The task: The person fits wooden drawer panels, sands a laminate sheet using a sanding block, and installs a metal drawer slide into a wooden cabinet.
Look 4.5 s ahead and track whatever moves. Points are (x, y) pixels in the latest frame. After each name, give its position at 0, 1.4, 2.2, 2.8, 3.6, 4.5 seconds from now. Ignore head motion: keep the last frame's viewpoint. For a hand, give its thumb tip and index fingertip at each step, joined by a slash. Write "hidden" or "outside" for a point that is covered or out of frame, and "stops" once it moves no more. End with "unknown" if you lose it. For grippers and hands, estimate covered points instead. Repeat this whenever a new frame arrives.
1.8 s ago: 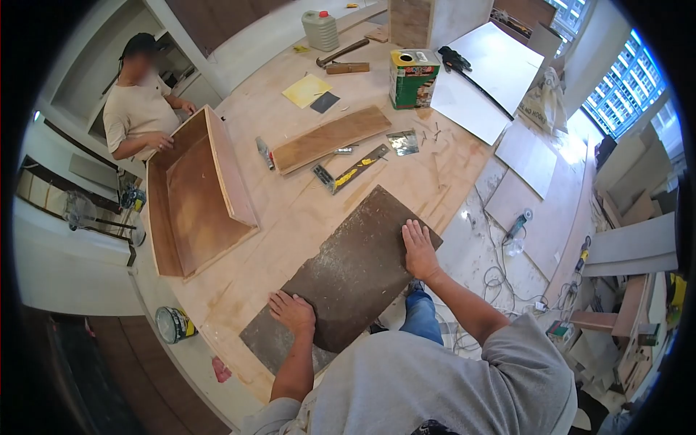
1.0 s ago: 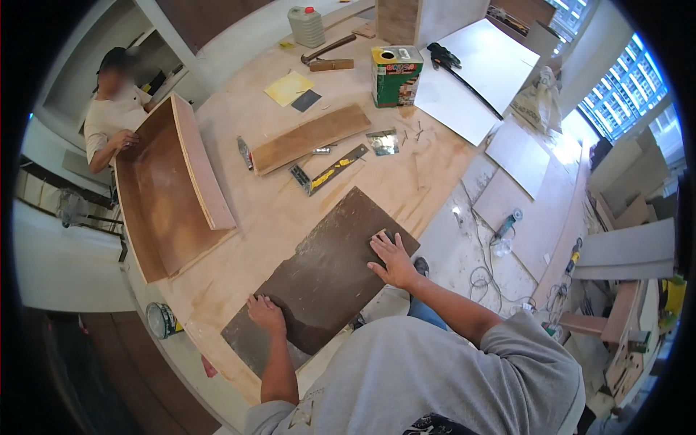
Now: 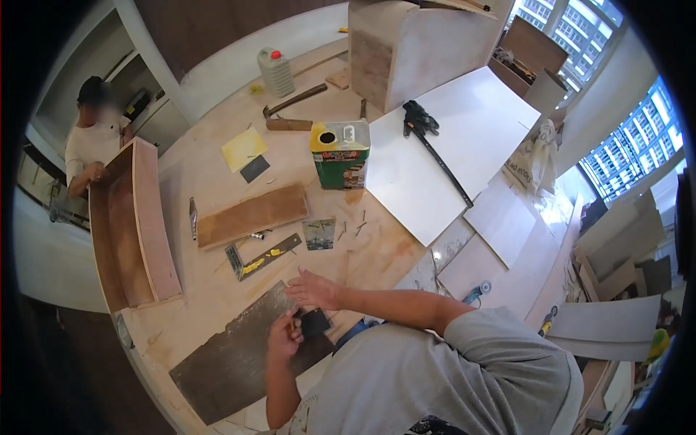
black metal drawer slide: (443, 165) (469, 138) (464, 154) (478, 86) (473, 28) (487, 35)
left hand: (290, 314)/(293, 314) (372, 257)/(368, 256) (356, 233)/(355, 233) (351, 238)/(348, 239) (452, 160)/(453, 161) (374, 39)/(377, 45)
right hand: (298, 268)/(286, 281) (483, 169)/(475, 181) (472, 129)/(454, 131) (478, 77)/(465, 81) (480, 20)/(473, 23) (502, 18)/(488, 18)

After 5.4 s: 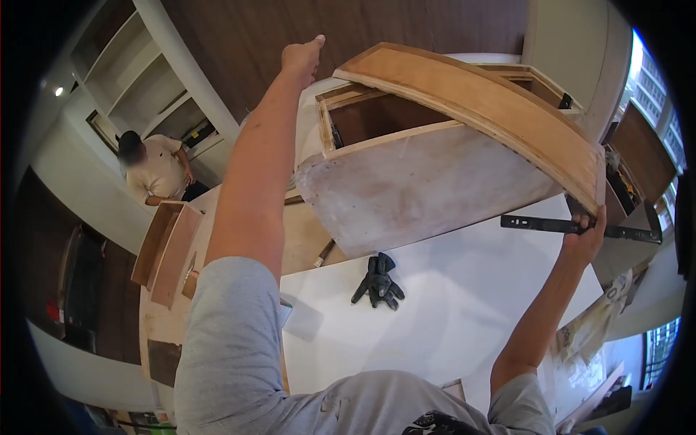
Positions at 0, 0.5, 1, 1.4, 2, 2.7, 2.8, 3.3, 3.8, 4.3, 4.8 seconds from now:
black metal drawer slide: (585, 228) (580, 248) (362, 47) (319, 60) (328, 65) (305, 72) (302, 70) (324, 55) (328, 67) (325, 73) (318, 81)
wooden drawer front panel: (495, 107) (483, 97) stops
left hand: (324, 42)/(315, 53) (283, 220)/(287, 228) (336, 320)/(340, 329) stops
right hand: (603, 204)/(598, 202) (613, 221)/(595, 207) outside outside outside/(308, 12) outside/(272, 11) outside/(270, 8) outside/(304, 12) outside outside/(297, 3) outside/(287, 32)

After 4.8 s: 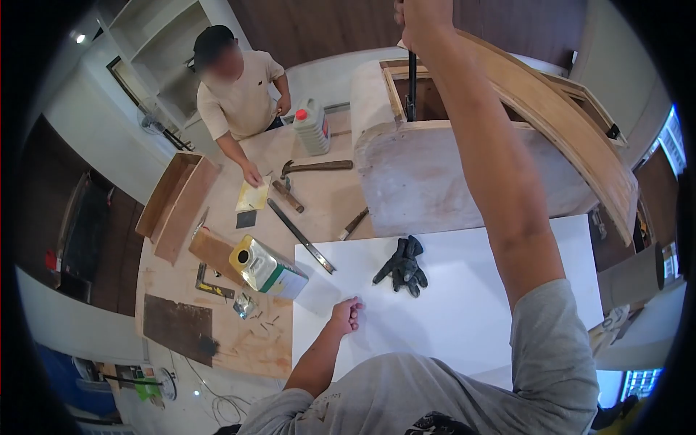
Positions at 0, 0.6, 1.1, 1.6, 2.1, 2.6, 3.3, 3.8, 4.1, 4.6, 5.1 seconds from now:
black metal drawer slide: (412, 46) (407, 47) (396, 58) (411, 34) (414, 33) (406, 35) (403, 20) (404, 16) (395, 24) (405, 36) (404, 37)
left hand: (356, 298)/(360, 306) (356, 298)/(360, 307) (356, 298)/(360, 306) (357, 298)/(360, 308) (356, 299)/(360, 308) (360, 259)/(356, 270) outside outside outside outside outside
right hand: outside (415, 20)/(394, 44) (397, 41)/(396, 70) (420, 40)/(405, 67) (436, 33)/(407, 72) (420, 38)/(403, 62) (428, 81)/(410, 77) (432, 104)/(413, 98) (432, 113)/(419, 113) (422, 135)/(418, 134) (417, 133)/(419, 134)

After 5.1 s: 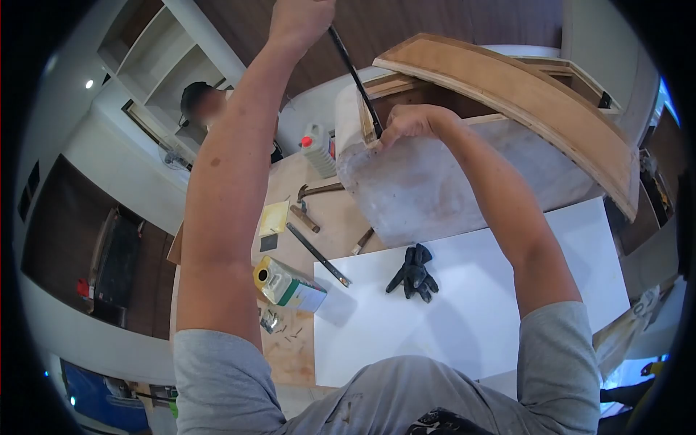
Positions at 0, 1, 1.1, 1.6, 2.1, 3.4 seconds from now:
black metal drawer slide: (350, 65) (358, 90) (364, 108) (364, 96) hidden hidden
black metal drawer slide: (318, 256) (318, 256) (318, 256) (311, 254) (317, 261) (550, 229)
left hand: outside/(314, 17) (312, 167)/(311, 177) (331, 227)/(324, 233) (343, 274)/(343, 277) (356, 300)/(360, 300) (498, 295)/(547, 262)
right hand: (382, 148)/(390, 148) (392, 117)/(383, 115) (392, 111)/(384, 108) (404, 97)/(398, 95) (363, 276)/(370, 272) (622, 298)/(633, 276)

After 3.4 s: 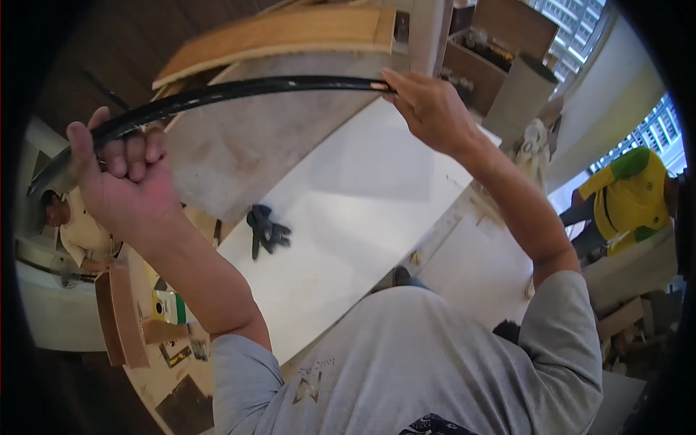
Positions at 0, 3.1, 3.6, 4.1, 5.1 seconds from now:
black metal drawer slide: (201, 97) hidden hidden outside outside

